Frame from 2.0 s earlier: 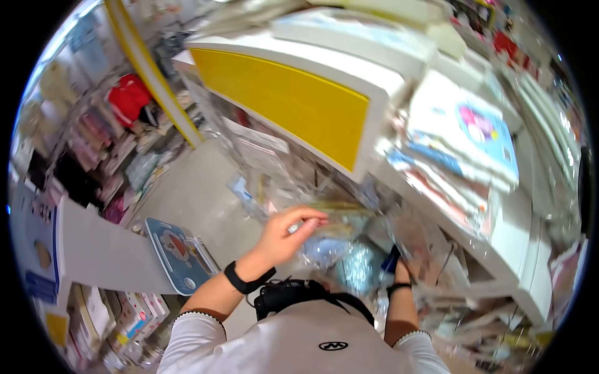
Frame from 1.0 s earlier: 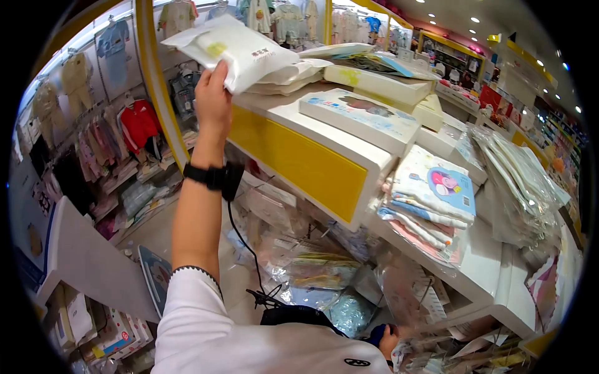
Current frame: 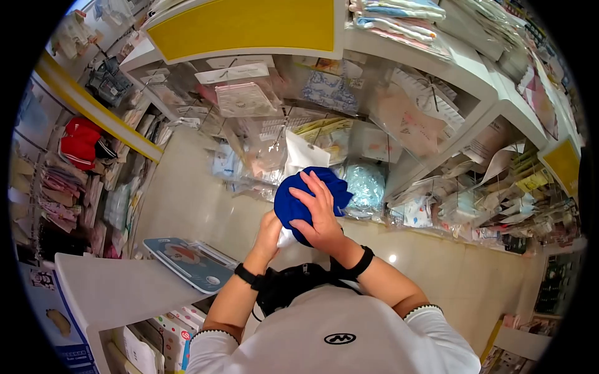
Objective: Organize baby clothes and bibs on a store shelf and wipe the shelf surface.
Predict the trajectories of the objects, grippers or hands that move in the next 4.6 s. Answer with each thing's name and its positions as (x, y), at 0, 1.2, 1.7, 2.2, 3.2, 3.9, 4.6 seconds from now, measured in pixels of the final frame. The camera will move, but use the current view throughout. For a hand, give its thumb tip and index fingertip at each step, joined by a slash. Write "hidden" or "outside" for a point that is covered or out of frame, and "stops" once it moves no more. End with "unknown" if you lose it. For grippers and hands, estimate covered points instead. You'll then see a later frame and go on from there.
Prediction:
blue cloth: (309, 201) (336, 220) (307, 233) (306, 216) (338, 248) (367, 241) (408, 205)
white pouch with lemon print: (301, 168) (303, 205) (272, 223) (281, 236) (281, 212) (347, 194) (388, 190)
left hand: (286, 212)/(298, 209) (278, 222)/(262, 207) (264, 223)/(278, 215) (283, 248)/(280, 234) (278, 229)/(279, 217) (348, 228)/(353, 198) (384, 173)/(382, 172)
right hand: (292, 220)/(293, 190) (326, 226)/(338, 200) (303, 232)/(316, 207) (301, 202)/(299, 190) (340, 253)/(339, 240) (365, 212)/(363, 209) (400, 189)/(400, 192)

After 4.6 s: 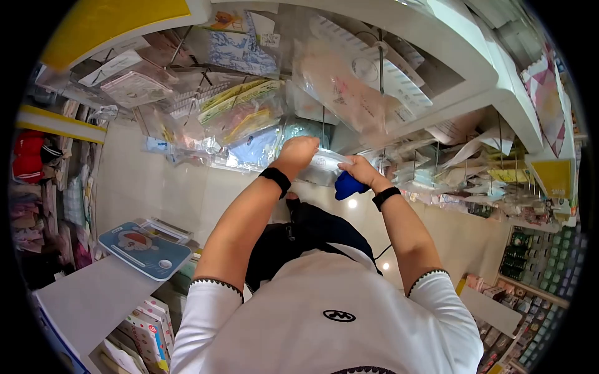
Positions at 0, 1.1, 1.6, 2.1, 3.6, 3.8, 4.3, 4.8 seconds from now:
blue cloth: (349, 185) (341, 182) (302, 169) (289, 183) (232, 246) (204, 282) (206, 285) (244, 257)
white pouch with lemon print: (324, 166) hidden (311, 108) stops
white pouch with yellow and pink print: hidden hidden hidden hidden (169, 239) (185, 216) (197, 231) (194, 231)
left hand: (316, 150)/(314, 147) (308, 111)/(305, 102) (54, 72)/(58, 60) unknown
right hand: (339, 166)/(340, 168) (341, 158)/(335, 162) (297, 158)/(298, 148) (294, 166)/(298, 162) (232, 236)/(224, 209) (217, 295)/(190, 271) (212, 280)/(192, 280) (257, 248)/(242, 232)

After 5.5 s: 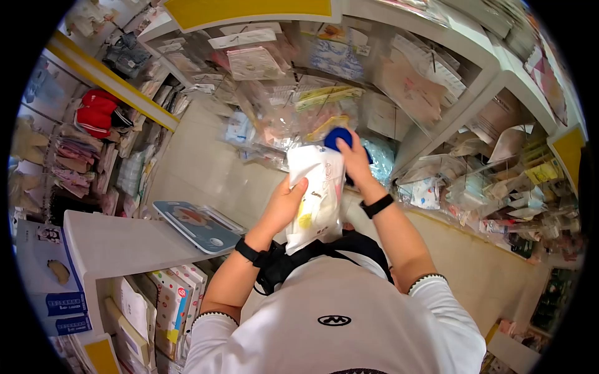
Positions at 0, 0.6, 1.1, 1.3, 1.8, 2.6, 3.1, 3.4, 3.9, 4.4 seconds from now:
blue cloth: (341, 141) (340, 167) (340, 194) (348, 205) (362, 214) (403, 157) (396, 141) (400, 165) hidden hidden
white pouch with yellow and pink print: (314, 196) (302, 179) (255, 165) (264, 173) (330, 196) (382, 144) (382, 118) stops
left hand: (306, 181)/(309, 174) (269, 151)/(272, 146) (222, 161)/(225, 156) (233, 166)/(236, 160) (316, 186)/(318, 178) (332, 166)/(334, 164) (279, 129)/(282, 127) (176, 30)/(175, 24) outside outside
right hand: (339, 142)/(345, 130) (313, 173)/(292, 173) (363, 168)/(340, 169) (347, 183)/(346, 182) (358, 187)/(362, 185) (405, 140)/(408, 141) (401, 126)/(404, 129) (405, 144)/(406, 146) (402, 196)/(403, 200) (397, 177)/(398, 185)

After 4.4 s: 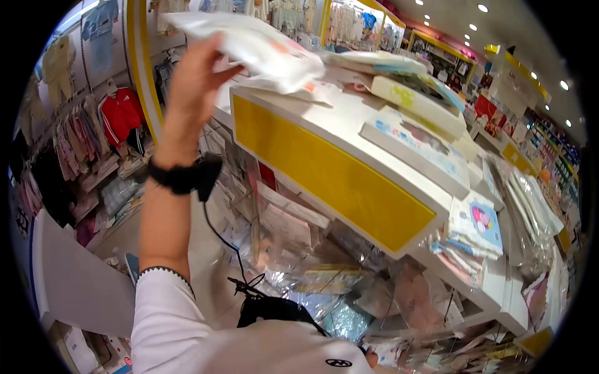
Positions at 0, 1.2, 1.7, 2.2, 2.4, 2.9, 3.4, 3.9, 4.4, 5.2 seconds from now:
blue cloth: hidden (237, 346) (222, 335) (262, 352) (264, 352) (203, 359) (241, 372) outside outside (368, 349)
white pouch with carrot and cherry print: (251, 50) (235, 335) (213, 358) (216, 367) (207, 365) (205, 361) (164, 353) (250, 344) (331, 360) (375, 330)
left hand: (214, 39)/(226, 38) (211, 332)/(230, 326) (204, 343)/(218, 328) (194, 350)/(215, 343) (173, 342)/(194, 339) (200, 334)/(214, 333) (167, 324)/(181, 320) (220, 329)/(235, 323) (326, 343)/(329, 340) (369, 319)/(366, 319)
right hand: (368, 347)/(366, 352) (228, 356)/(223, 340) (230, 337)/(232, 319) (247, 322)/(247, 314) (261, 336)/(247, 332) (206, 373)/(201, 354) (241, 373)/(239, 360) (282, 359)/(279, 355) (357, 363)/(362, 355) (386, 332)/(389, 331)

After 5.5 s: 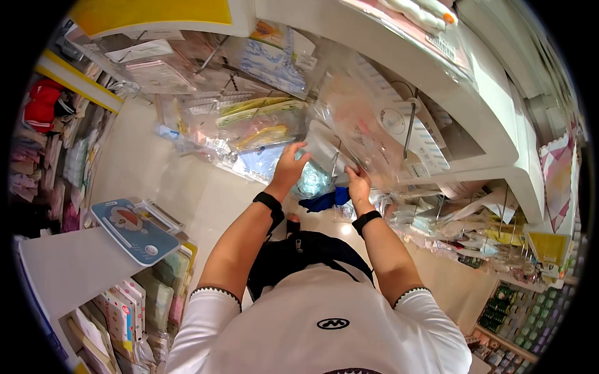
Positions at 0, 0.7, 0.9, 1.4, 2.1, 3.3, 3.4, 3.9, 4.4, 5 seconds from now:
blue cloth: (326, 200) (324, 206) (316, 196) (296, 213) (267, 232) (263, 267) (230, 275) (163, 245) (202, 220) (228, 224)
white pouch with carrot and cherry print: hidden hidden hidden hidden hidden (178, 172) (191, 178) (176, 199) (185, 208) (189, 204)
left hand: (307, 155)/(305, 147) (256, 162)/(261, 158) (212, 143)/(221, 138) unknown
right hand: (347, 168)/(354, 164) (350, 173)/(357, 169) (355, 166)/(363, 162) (335, 197)/(337, 194) (303, 219)/(303, 217) (282, 265)/(274, 257) (251, 287)/(245, 277) (162, 261)/(157, 247) (190, 188)/(200, 167) (214, 183)/(206, 174)

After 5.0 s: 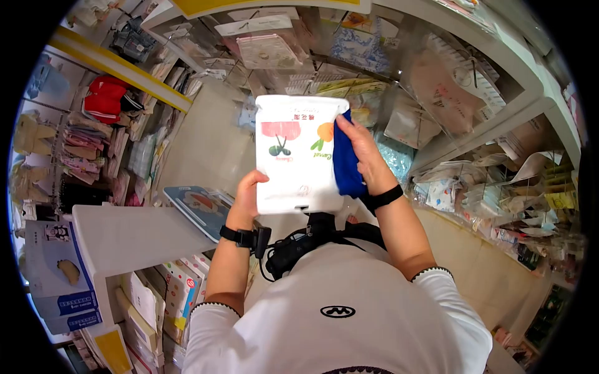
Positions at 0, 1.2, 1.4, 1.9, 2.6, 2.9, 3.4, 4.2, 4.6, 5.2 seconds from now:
blue cloth: (347, 159) (372, 170) (356, 165) (332, 154) (375, 162) (372, 167) (393, 169) (384, 198) (391, 212) (415, 209)
white pouch with carrot and cherry print: (300, 153) (290, 138) (307, 136) (329, 130) (353, 171) (343, 176) (320, 166) (376, 155) (374, 180) (401, 181)
left hand: (264, 175)/(281, 159) (271, 150)/(291, 145) (288, 143)/(304, 139) (311, 153)/(327, 150) (362, 179)/(336, 131) (342, 171)/(333, 144) (289, 148)/(310, 143) (362, 179)/(374, 154) (373, 215)/(378, 184) (392, 163)/(390, 159)
right hand: (340, 118)/(328, 116) (383, 163)/(377, 148) (359, 147)/(351, 134) (340, 135)/(339, 116) (369, 131)/(358, 122) (365, 141)/(357, 131) (370, 150)/(377, 133) (391, 161)/(381, 162) (381, 182)/(373, 180) (415, 190)/(414, 188)

